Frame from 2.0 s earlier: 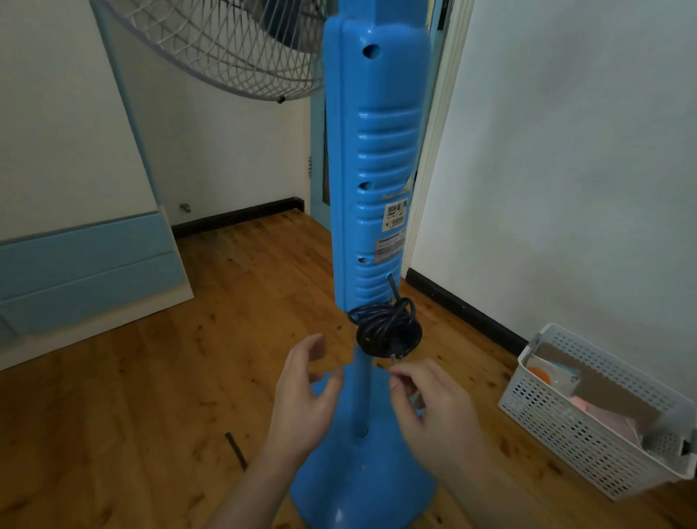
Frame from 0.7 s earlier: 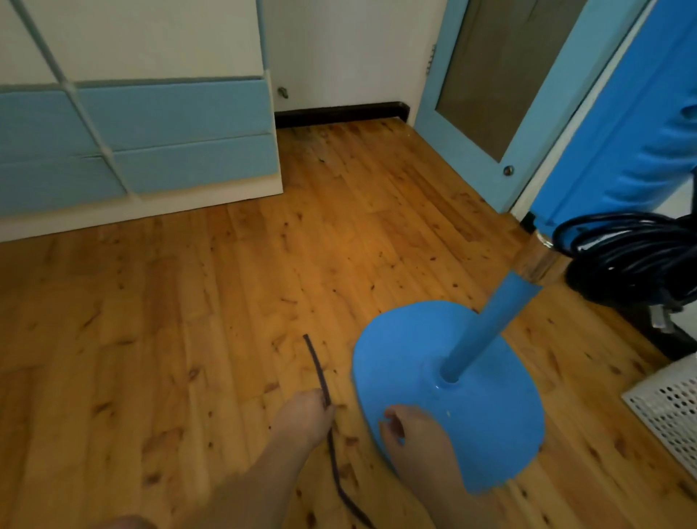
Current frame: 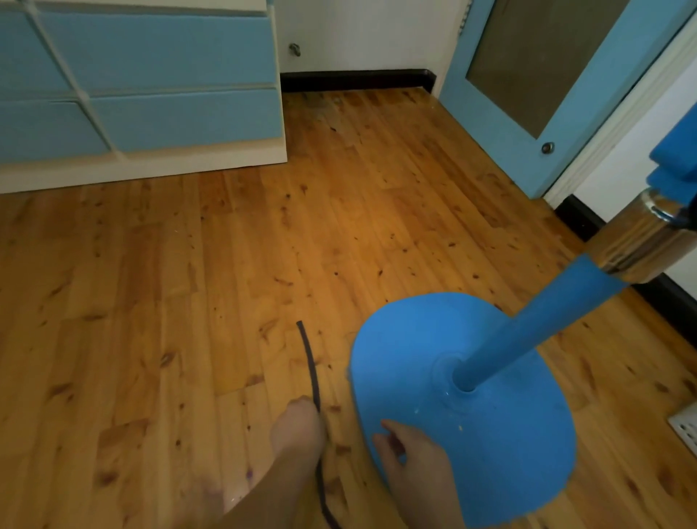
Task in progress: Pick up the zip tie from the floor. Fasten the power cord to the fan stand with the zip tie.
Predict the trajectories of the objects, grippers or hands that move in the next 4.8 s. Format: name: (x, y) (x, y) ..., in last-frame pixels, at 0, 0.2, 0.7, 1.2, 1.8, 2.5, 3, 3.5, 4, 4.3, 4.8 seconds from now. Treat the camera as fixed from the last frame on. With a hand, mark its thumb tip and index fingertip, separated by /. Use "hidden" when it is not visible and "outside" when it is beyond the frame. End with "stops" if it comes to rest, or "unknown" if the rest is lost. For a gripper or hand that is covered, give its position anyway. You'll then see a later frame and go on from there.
coiled black power cord: (688, 216) (688, 216) (688, 216) (688, 216) (688, 216) (688, 216) outside outside outside outside outside
black tie strap: (319, 425) (325, 421) (393, 404) (581, 439) hidden hidden hidden hidden hidden hidden hidden
left hand: (316, 409)/(315, 410) (328, 406)/(323, 411) (369, 395)/(373, 377) (422, 391)/(427, 381) (502, 474)/(536, 426) outside outside outside unknown
right hand: (374, 438)/(377, 424) (368, 426)/(372, 413) (367, 423)/(374, 401) (436, 373)/(400, 406) (574, 378)/(564, 367) outside outside outside outside outside outside

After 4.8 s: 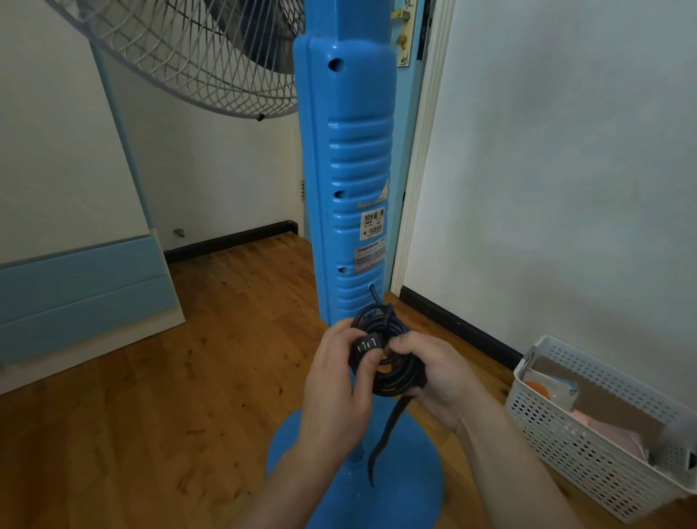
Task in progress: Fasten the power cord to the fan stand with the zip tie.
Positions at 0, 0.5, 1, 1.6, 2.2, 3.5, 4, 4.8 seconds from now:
coiled black power cord: (388, 351) (389, 352) (381, 341) (376, 337) (376, 337) (377, 341) stops
black tie strap: (394, 418) (396, 418) (393, 405) (396, 420) (362, 361) (414, 415) (407, 421) (394, 413)
left hand: (375, 343)/(369, 332) (370, 318)/(360, 304) (361, 313)/(352, 319) (365, 336)/(367, 357) (329, 351)/(352, 357) (387, 388)/(392, 408) (404, 402)/(403, 409) (398, 364)/(394, 391)
right hand: (382, 346)/(374, 349) (393, 361)/(395, 350) (378, 352)/(383, 357) (371, 357)/(371, 358) (364, 359)/(380, 361) (398, 371)/(393, 355) (395, 368)/(382, 379) (399, 383)/(393, 384)

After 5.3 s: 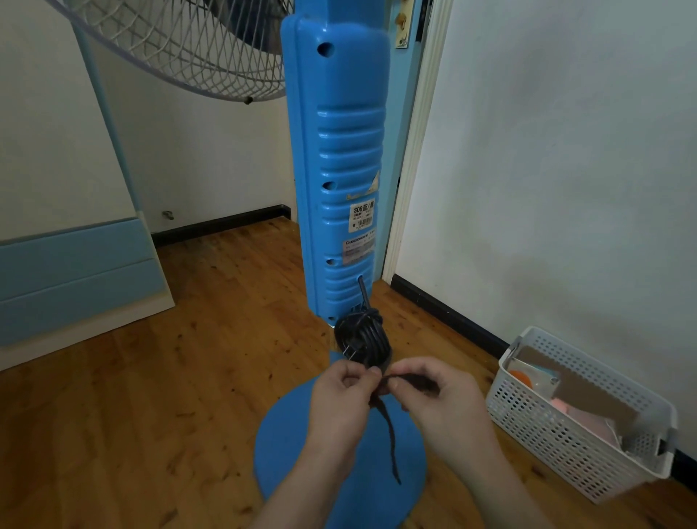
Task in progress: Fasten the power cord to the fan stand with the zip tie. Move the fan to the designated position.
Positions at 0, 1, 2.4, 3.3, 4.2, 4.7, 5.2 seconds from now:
blue pedestal fan: (339, 208) (339, 208) (339, 208) (339, 208) (341, 207) (345, 200) (355, 199)
coiled black power cord: (363, 338) (362, 337) (364, 339) (364, 339) (355, 339) (338, 346) (355, 324)
black tie strap: (381, 404) (370, 408) (373, 370) (379, 363) (339, 389) (350, 399) (380, 390)
left hand: (375, 367)/(376, 376) (366, 375)/(368, 366) (358, 353)/(353, 353) (364, 359)/(361, 389) (340, 263)/(321, 229) (329, 265)/(314, 229) (328, 275)/(317, 224)
right hand: (388, 382)/(387, 371) (374, 368)/(374, 378) (430, 345)/(415, 353) (423, 339)/(409, 342) (327, 259)/(359, 203) (284, 219)/(379, 184) (311, 211)/(376, 189)

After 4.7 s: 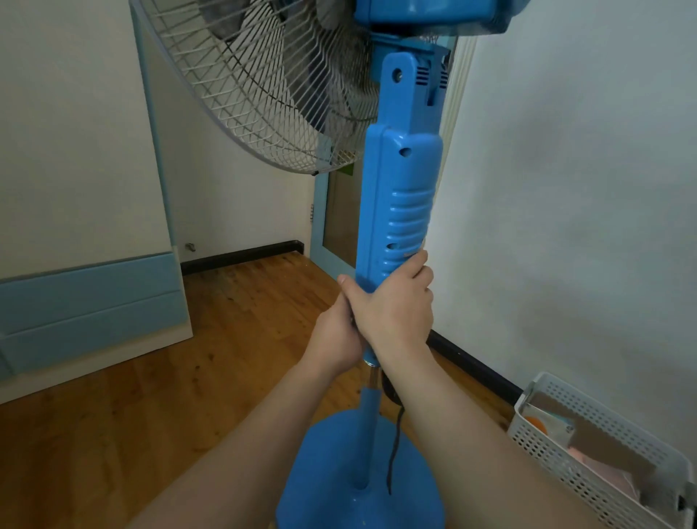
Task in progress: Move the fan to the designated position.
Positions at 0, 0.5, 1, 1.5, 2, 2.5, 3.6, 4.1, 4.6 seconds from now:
blue pedestal fan: (390, 256) (399, 255) (405, 241) (396, 244) (408, 247) (417, 252) (405, 249) (403, 248) (409, 255)
coiled black power cord: (391, 388) (405, 369) (417, 341) (418, 321) (429, 316) hidden hidden hidden hidden
black tie strap: (396, 438) (424, 431) (425, 388) (417, 356) (421, 346) (422, 361) hidden hidden hidden
left hand: (374, 313)/(360, 279) (374, 322)/(364, 276) (362, 293)/(370, 282) (365, 244)/(364, 245) (382, 238)/(383, 248) (401, 250)/(404, 253) (394, 258)/(399, 260) (383, 267)/(391, 274) (382, 275)/(392, 282)
right hand: (341, 273)/(421, 245) (362, 265)/(417, 248) (378, 268)/(417, 241) (394, 269)/(405, 243) (415, 274)/(423, 239) (433, 277)/(440, 238) (410, 267)/(407, 251) (418, 267)/(407, 258) (427, 278)/(414, 271)

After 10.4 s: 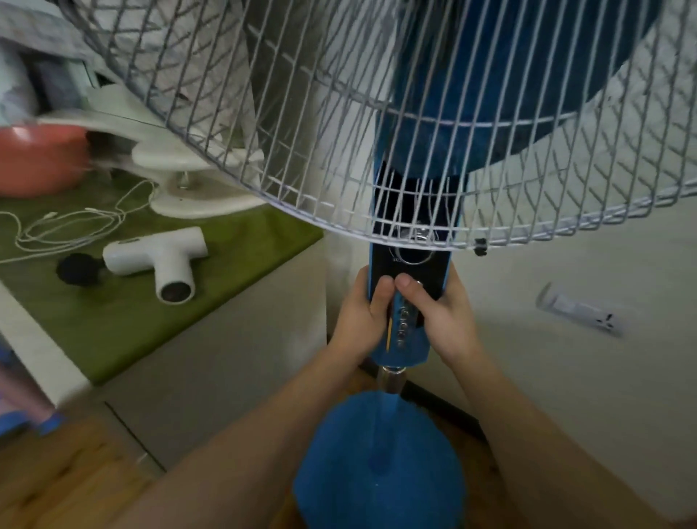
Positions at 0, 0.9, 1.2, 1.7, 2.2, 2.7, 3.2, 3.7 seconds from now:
blue pedestal fan: (411, 257) (382, 283) (382, 269) (390, 269) (388, 269) (400, 271) (418, 279) (414, 283)
black tie strap: hidden hidden hidden hidden (395, 353) (400, 358) (405, 362) (410, 367)
left hand: (388, 273)/(388, 278) (365, 299)/(367, 293) (367, 285)/(370, 281) (372, 282)/(376, 280) (370, 277)/(379, 279) (381, 279)/(387, 289) (395, 289)/(400, 284) (394, 292)/(399, 295)
right hand: (400, 279)/(412, 258) (374, 304)/(382, 284) (376, 287)/(384, 268) (382, 280)/(392, 263) (378, 281)/(393, 267) (392, 284)/(404, 272) (406, 295)/(418, 280) (408, 303)/(418, 287)

